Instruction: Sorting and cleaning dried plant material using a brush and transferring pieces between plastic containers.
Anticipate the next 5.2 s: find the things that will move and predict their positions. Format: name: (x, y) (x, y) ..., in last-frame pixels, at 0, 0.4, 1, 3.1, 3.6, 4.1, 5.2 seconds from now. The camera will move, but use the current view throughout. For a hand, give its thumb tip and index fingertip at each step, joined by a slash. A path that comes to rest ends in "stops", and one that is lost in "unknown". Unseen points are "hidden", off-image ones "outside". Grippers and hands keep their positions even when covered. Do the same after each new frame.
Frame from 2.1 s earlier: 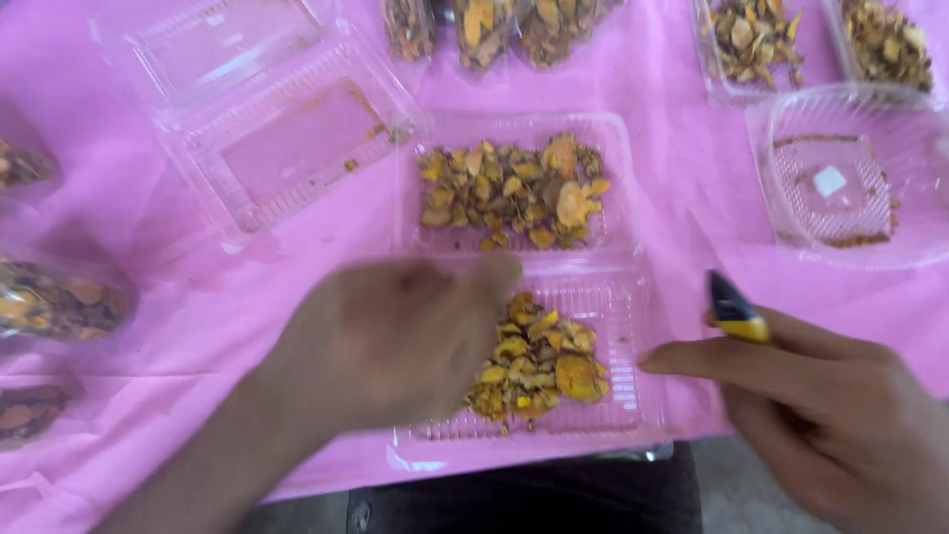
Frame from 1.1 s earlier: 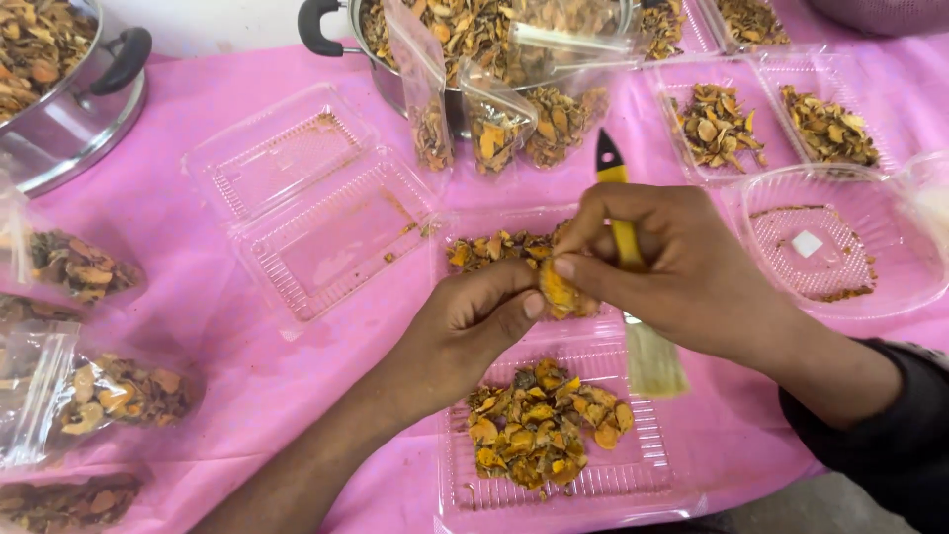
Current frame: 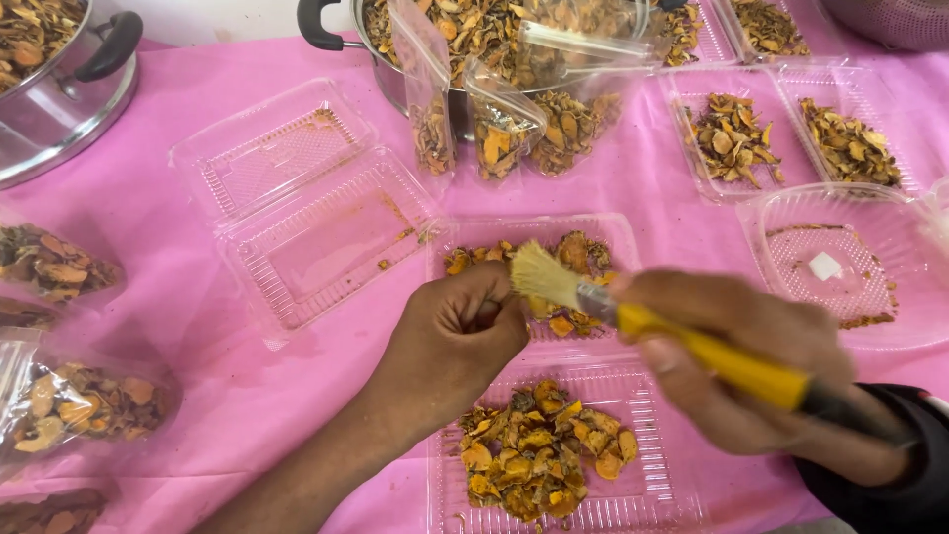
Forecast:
yellow-handled paintbrush: (667, 335) (656, 386) (787, 278) (658, 224) (646, 224) (653, 273) (637, 333)
round yellow dried slice: (522, 276) (529, 277) (573, 354) (629, 457) stops
large ragged orange dried slice: (594, 295) (594, 295) (594, 295) (586, 246) (576, 242) (588, 258) (518, 264)
left hand: (518, 307)/(478, 333) (513, 309)/(478, 330) (550, 374)/(522, 399) (352, 350)/(358, 345) unknown
right hand: (661, 336)/(637, 292) (647, 381)/(623, 351) (781, 276)/(735, 237) (614, 251)/(616, 242) (609, 254)/(606, 238) (620, 304)/(599, 270) (669, 350)/(615, 308)

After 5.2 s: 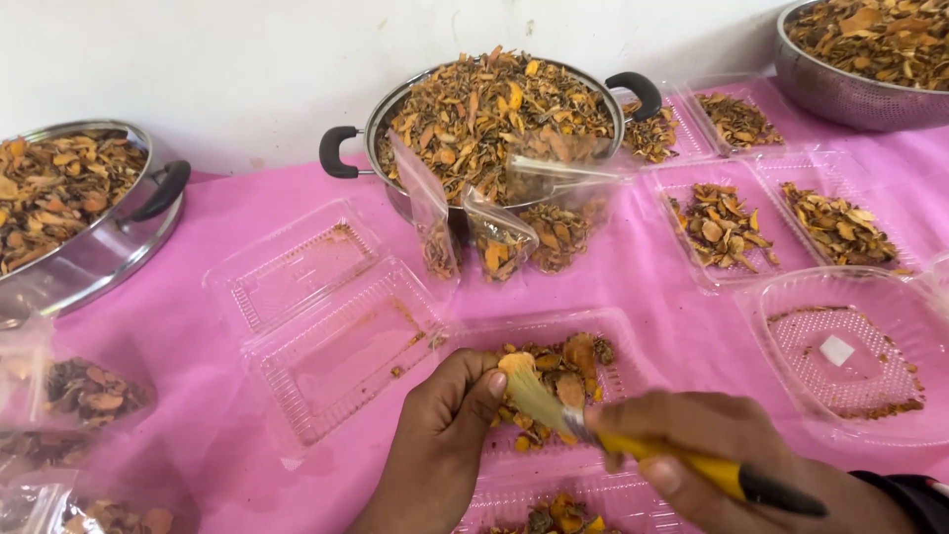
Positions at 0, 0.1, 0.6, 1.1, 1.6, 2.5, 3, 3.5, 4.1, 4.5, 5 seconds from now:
yellow-handled paintbrush: (630, 442) (656, 446) (647, 447) (652, 453) (682, 429) (600, 385) (630, 355) (685, 387) (657, 443) (632, 448) (668, 412)
large ragged orange dried slice: (516, 366) (521, 373) (517, 375) (518, 369) (512, 374) (535, 386) (562, 387) (530, 366) (531, 364) (526, 360) (518, 364)
left hand: (503, 376)/(519, 393) (505, 378)/(515, 402) (504, 379)/(524, 391) (504, 379)/(520, 395) (496, 375)/(516, 388) (509, 381)/(529, 402) (525, 395)/(532, 404) (504, 374)/(488, 413) (503, 375)/(491, 414) (503, 373)/(491, 413) (492, 369)/(477, 409)
right hand: (661, 462)/(608, 413) (689, 465)/(631, 419) (655, 457)/(615, 415) (667, 472)/(613, 419) (691, 452)/(634, 398) (564, 442)/(548, 395) (601, 379)/(584, 377) (723, 434)/(659, 349) (669, 439)/(606, 409) (647, 467)/(592, 413) (670, 432)/(623, 386)

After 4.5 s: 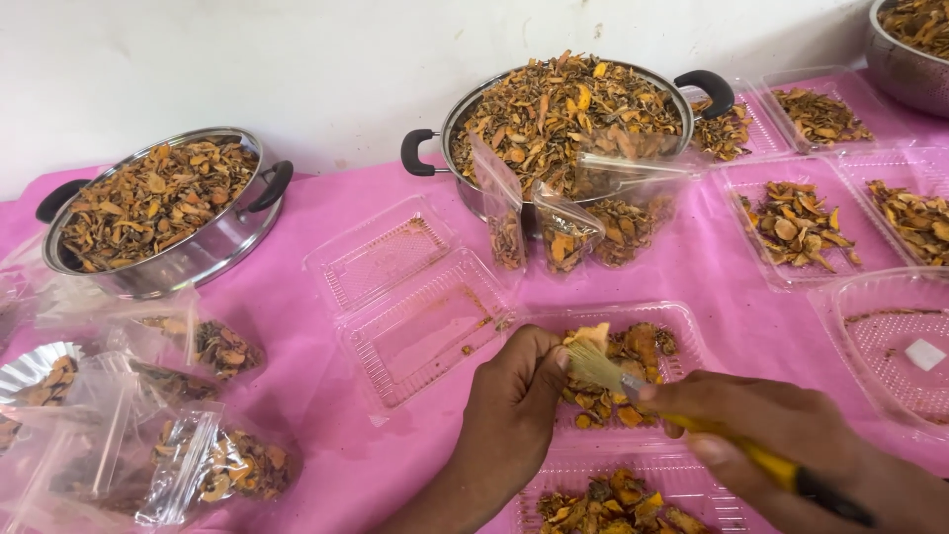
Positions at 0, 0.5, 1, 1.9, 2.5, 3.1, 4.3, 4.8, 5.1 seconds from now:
yellow-handled paintbrush: (690, 418) (727, 386) (702, 403) (691, 426) (732, 356) outside (663, 311) (683, 346) (685, 338)
large ragged orange dried slice: (587, 340) (580, 343) (578, 341) (580, 346) (600, 358) (924, 284) outside stops
elongated tan dried slice: (641, 344) (641, 344) (641, 344) (641, 344) (641, 344) (641, 344) (638, 346) (615, 373) (614, 371)
left hand: (565, 351)/(554, 386) (555, 347)/(540, 382) (553, 343)/(547, 379) (562, 348)/(547, 387) (573, 357)/(562, 393) (536, 354)/(537, 341) (521, 358)/(529, 353) (583, 382)/(586, 389) (587, 385)/(578, 406)
right hand: (704, 435)/(651, 386) (728, 404)/(683, 361) (706, 409)/(670, 377) (696, 438)/(655, 393) (697, 390)/(654, 343) (908, 313)/(883, 271) (708, 375)/(646, 364) (632, 388)/(622, 376) (628, 378)/(626, 375)

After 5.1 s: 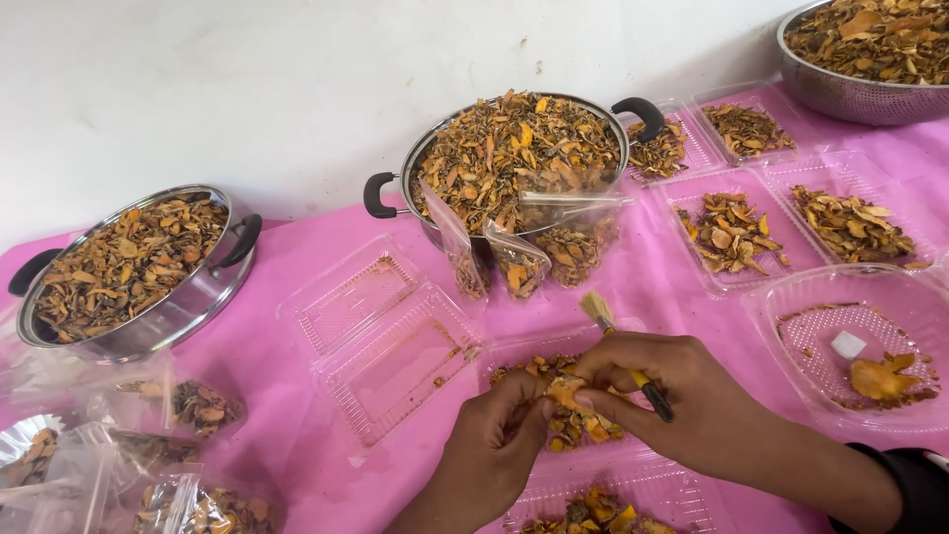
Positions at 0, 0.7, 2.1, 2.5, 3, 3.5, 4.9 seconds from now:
yellow-handled paintbrush: (626, 356) (620, 401) (599, 415) (615, 431) (603, 367) (667, 353) (672, 384)
elongated tan dried slice: (566, 392) (533, 374) (529, 363) (536, 368) (558, 389) (548, 365) (537, 368)
left hand: (550, 405)/(542, 426) (517, 378)/(507, 407) (518, 375)/(511, 405) (516, 376)/(515, 404) (540, 395)/(543, 408) (534, 390)/(531, 415) (517, 384)/(519, 407)
right hand: (578, 397)/(578, 394) (639, 434)/(598, 394) (623, 443)/(586, 399) (640, 438)/(597, 417) (595, 403)/(558, 388) (659, 370)/(625, 345) (665, 382)/(625, 363)

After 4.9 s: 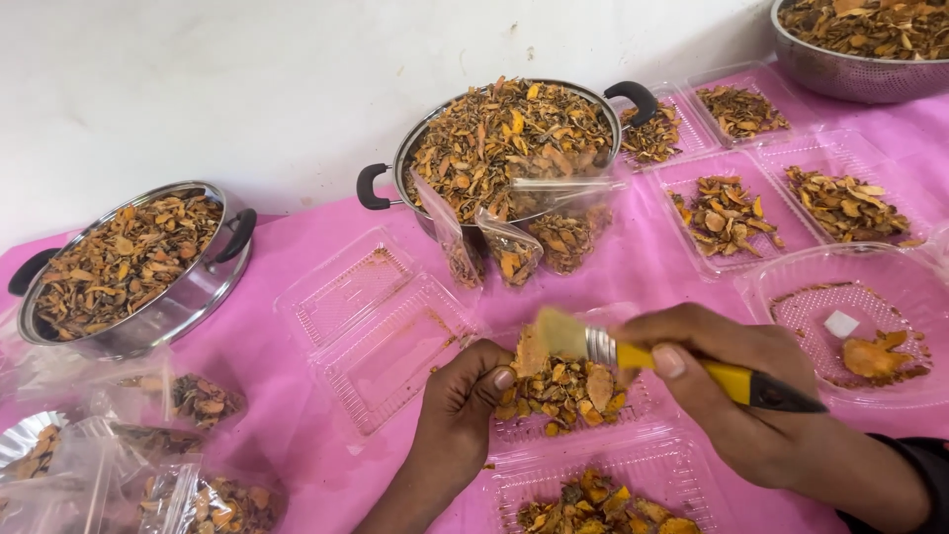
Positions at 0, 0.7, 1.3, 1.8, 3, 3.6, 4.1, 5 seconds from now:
yellow-handled paintbrush: (660, 360) (612, 398) (632, 404) (640, 370) (889, 262) (605, 339) (596, 344) (591, 385)
elongated tan dried slice: (529, 350) (521, 345) (523, 355) (533, 361) (815, 298) (807, 354) stops
oval tan dried slice: (599, 387) (599, 387) (599, 387) (599, 387) (599, 387) (586, 385) (547, 387) (502, 351)
left hand: (510, 367)/(514, 389) (513, 365)/(522, 385) (513, 368)/(514, 393) (515, 370)/(516, 396) (499, 375)/(504, 361) (485, 395)/(501, 361) (533, 388)/(540, 399) (500, 358)/(506, 372)
right hand: (653, 359)/(614, 342) (626, 417)/(591, 390) (648, 409)/(605, 374) (657, 381)/(615, 360) (815, 307)/(812, 286) (639, 394)/(606, 403) (556, 379)/(549, 381) (620, 408)/(583, 373)

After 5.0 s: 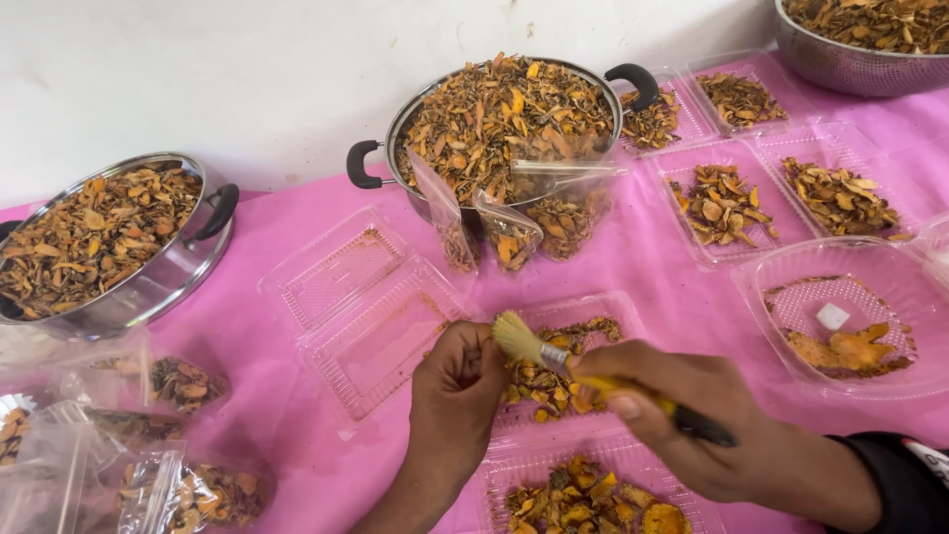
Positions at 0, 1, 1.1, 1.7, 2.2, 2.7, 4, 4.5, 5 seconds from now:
yellow-handled paintbrush: (598, 378) (606, 384) (596, 366) (593, 372) (614, 367) (579, 355) (611, 387) (605, 405) (595, 425)
oval tan dried slice: (504, 341) (506, 330) (508, 335) (507, 337) (510, 339) (553, 376) (503, 329) (497, 328) (505, 330)
left hand: (498, 347)/(505, 362) (498, 343)/(501, 362) (499, 340)/(504, 358) (499, 344)/(506, 360) (502, 346)/(508, 364) (544, 383)/(546, 388) (506, 361)/(490, 386) (500, 348)/(491, 377) (504, 350)/(510, 371)
right hand: (629, 402)/(589, 365) (627, 400)/(588, 367) (615, 401)/(576, 364) (617, 407)/(578, 368) (624, 402)/(585, 363) (571, 381)/(552, 367) (633, 407)/(591, 368) (628, 428)/(594, 386) (615, 447)/(581, 407)

